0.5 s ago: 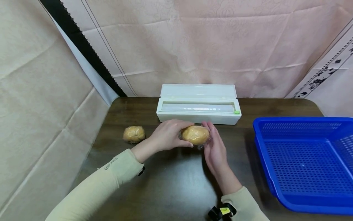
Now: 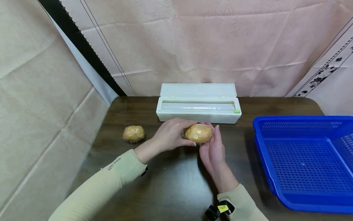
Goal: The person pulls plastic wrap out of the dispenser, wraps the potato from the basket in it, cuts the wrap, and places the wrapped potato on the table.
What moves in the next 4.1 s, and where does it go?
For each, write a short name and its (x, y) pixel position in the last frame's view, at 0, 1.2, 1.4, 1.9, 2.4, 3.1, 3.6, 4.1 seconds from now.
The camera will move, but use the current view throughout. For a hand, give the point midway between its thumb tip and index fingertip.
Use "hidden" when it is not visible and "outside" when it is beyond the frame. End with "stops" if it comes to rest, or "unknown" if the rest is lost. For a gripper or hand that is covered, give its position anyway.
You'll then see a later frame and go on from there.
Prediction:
plastic-wrapped potato: (198, 133) (191, 135) (191, 135) (194, 133) (195, 133) (194, 129) stops
left hand: (195, 134) (187, 134) (187, 135) (188, 132) (189, 132) (187, 123) (177, 113) (179, 113)
right hand: (211, 124) (198, 130) (195, 132) (197, 131) (198, 130) (198, 128) stops

